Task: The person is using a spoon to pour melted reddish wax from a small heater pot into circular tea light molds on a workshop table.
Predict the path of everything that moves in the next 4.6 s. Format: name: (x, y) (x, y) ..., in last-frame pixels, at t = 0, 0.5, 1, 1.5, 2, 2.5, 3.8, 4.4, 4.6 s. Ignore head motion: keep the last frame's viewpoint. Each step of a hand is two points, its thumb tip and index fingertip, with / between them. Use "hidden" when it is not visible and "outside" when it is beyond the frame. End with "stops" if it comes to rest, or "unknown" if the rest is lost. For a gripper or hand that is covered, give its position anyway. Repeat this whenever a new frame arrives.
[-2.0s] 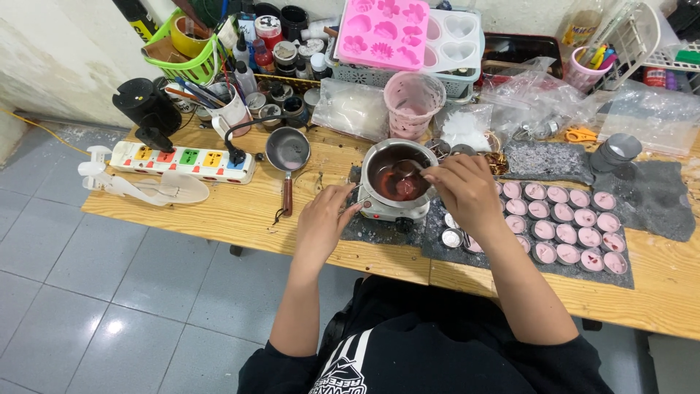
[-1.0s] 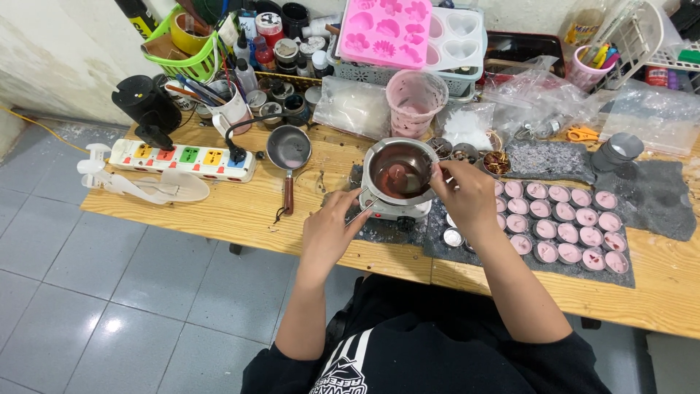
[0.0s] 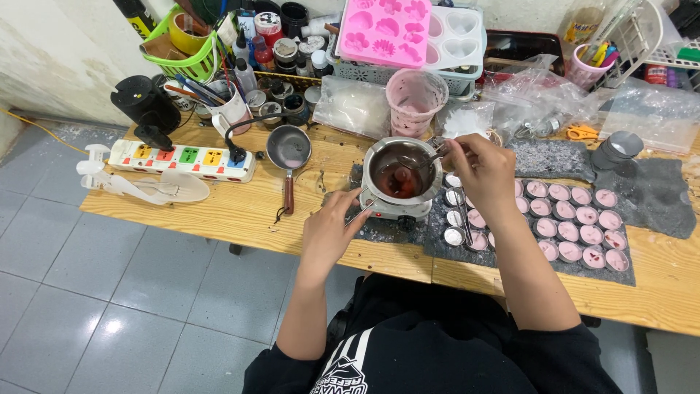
metal spoon: (431, 160) (411, 174) (426, 174) (417, 169) (423, 163) (421, 187) (419, 195) stops
metal tweezers: (465, 220) (465, 220) (465, 220) (465, 220) (465, 220) (465, 220) (465, 220) (490, 205) (493, 206)
right hand: (448, 143)/(449, 146) (425, 179)/(423, 169) (439, 160)/(438, 161) (430, 177)/(426, 172) (437, 170)/(433, 165) (441, 169)/(442, 168) (470, 216)/(480, 217) (460, 220)/(477, 221) (461, 219)/(477, 218)

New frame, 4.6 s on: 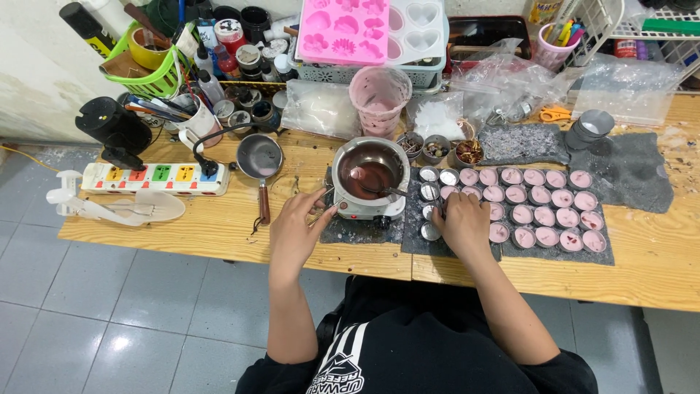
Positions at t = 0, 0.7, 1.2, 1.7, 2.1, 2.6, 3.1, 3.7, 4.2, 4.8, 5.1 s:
metal spoon: (386, 192) (386, 192) (386, 192) (386, 192) (386, 192) (386, 192) (386, 192) (386, 192) (394, 180) (389, 160) (378, 169)
metal tweezers: (439, 201) (515, 188) (498, 205) (499, 204) (456, 173) (416, 179) (451, 217) (442, 221) (432, 226) stops
round tea light tin: (448, 193) (448, 193) (448, 193) (456, 193) (406, 165) (377, 176) (357, 187) stops
left hand: (336, 215)/(325, 193) (337, 212)/(325, 191) (336, 211)/(324, 192) (337, 212)/(324, 192) (338, 213)/(325, 194) (337, 213)/(325, 193) (337, 213)/(325, 193) (336, 210)/(318, 187) (317, 208)/(281, 195) (309, 202)/(304, 196) (310, 203)/(306, 196)
right hand: (434, 212)/(450, 209) (504, 190)/(508, 182) (492, 199)/(508, 198) (492, 198)/(508, 199) (455, 165)/(472, 162) (420, 184)/(428, 177) (448, 213)/(459, 216) (399, 211)/(401, 187) (403, 165)/(406, 162) (400, 162)/(399, 153) (391, 175)/(382, 165)

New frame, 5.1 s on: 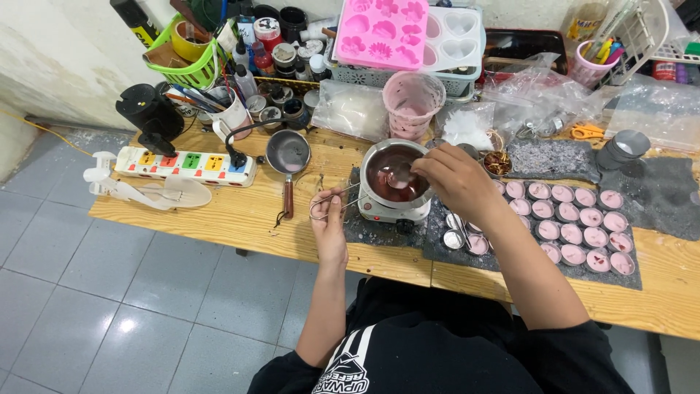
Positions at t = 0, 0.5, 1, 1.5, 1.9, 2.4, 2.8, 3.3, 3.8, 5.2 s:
metal spoon: (408, 171) (403, 180) (406, 173) (412, 162) (413, 166) (416, 159) (412, 167) (413, 167) (420, 173) (423, 191)
metal tweezers: (463, 230) (463, 230) (463, 230) (463, 230) (463, 230) (463, 230) (463, 230) (463, 230) (463, 230) (460, 209)
left hand: (335, 199)/(331, 192) (335, 198)/(332, 192) (337, 197)/(334, 192) (337, 197)/(334, 192) (337, 197)/(334, 192) (337, 197)/(335, 191) (338, 196)/(335, 191) (338, 196)/(336, 192) (338, 196)/(336, 192) (333, 184)/(330, 178)
right hand: (423, 177)/(415, 166) (411, 179)/(411, 172) (427, 181)/(418, 172) (421, 174)/(422, 166) (425, 170)/(423, 164) (428, 173)/(426, 165) (426, 174)/(425, 168) (428, 173)/(426, 167) (425, 167)/(429, 162) (459, 218)/(471, 218)

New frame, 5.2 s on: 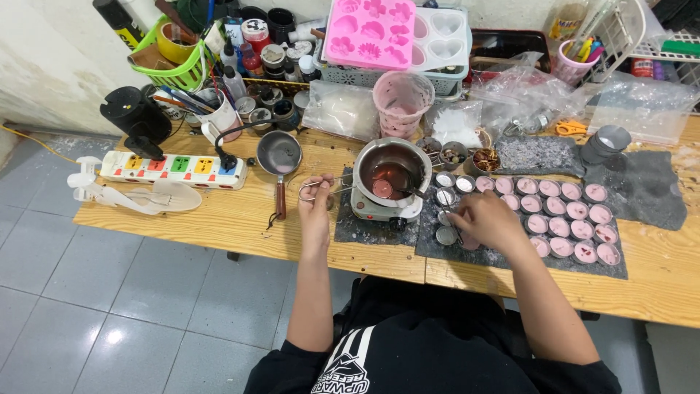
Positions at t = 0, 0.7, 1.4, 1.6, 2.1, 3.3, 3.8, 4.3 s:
metal spoon: (412, 190) (412, 190) (412, 190) (412, 190) (412, 190) (412, 190) (412, 190) (419, 169)
metal tweezers: (451, 208) (434, 160) (405, 160) (431, 149) (554, 152) (530, 201) (462, 213) (459, 227)
left hand: (325, 185)/(322, 179) (326, 186)/(323, 179) (327, 187)/(324, 180) (327, 187)/(325, 181) (331, 186)/(317, 176) (354, 203)/(343, 184) (356, 208)/(345, 188) (356, 210)/(346, 188)
right hand: (450, 216)/(462, 217) (449, 163)/(453, 152) (405, 160)/(409, 156) (435, 148)/(440, 147) (539, 153)/(544, 155) (519, 200)/(519, 195) (458, 222)/(467, 224) (437, 179)/(432, 169)

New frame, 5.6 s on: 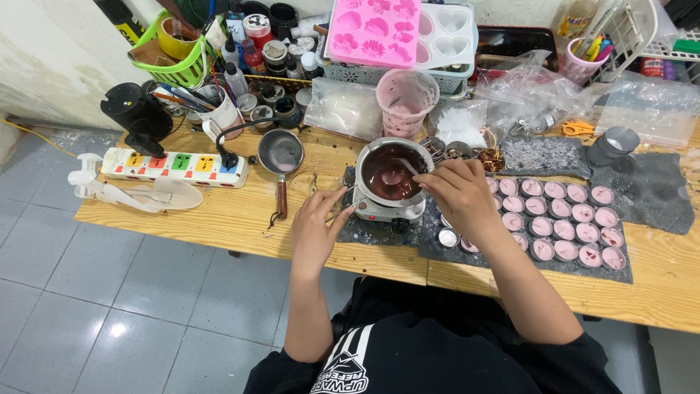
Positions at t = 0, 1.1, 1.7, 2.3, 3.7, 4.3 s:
metal spoon: (410, 170) (416, 174) (419, 180) (426, 184) (420, 185) (420, 185)
metal tweezers: (458, 229) (458, 229) (458, 229) (458, 229) (493, 175) (403, 179)
left hand: (354, 211)/(345, 189) (352, 189)/(341, 170) (354, 191)/(343, 174) (354, 191)/(340, 174) (356, 196)/(343, 176) (355, 197)/(344, 177)
right hand: (422, 186)/(419, 177) (431, 185)/(427, 177) (433, 185)/(431, 179) (439, 171)/(434, 170) (497, 185)/(496, 188) (408, 180)/(417, 181)

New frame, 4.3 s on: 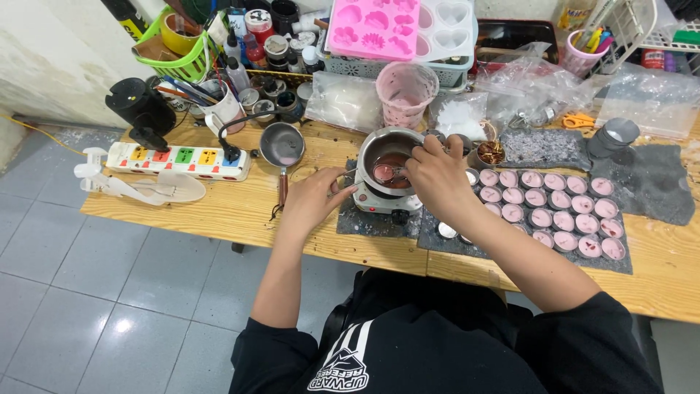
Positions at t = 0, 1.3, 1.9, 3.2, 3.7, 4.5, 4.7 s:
metal tweezers: (401, 171) (406, 165) (445, 179) (506, 176) (496, 186) (494, 181) (494, 188)
round tea light tin: (383, 172) (387, 168) (415, 172) (471, 170) (470, 187) stops
right hand: (407, 173)/(416, 174) (415, 164)/(423, 166) (455, 188)/(458, 187) (514, 183)/(521, 183) (502, 191)/(511, 193) (496, 188)/(504, 187) (495, 196)/(500, 191)

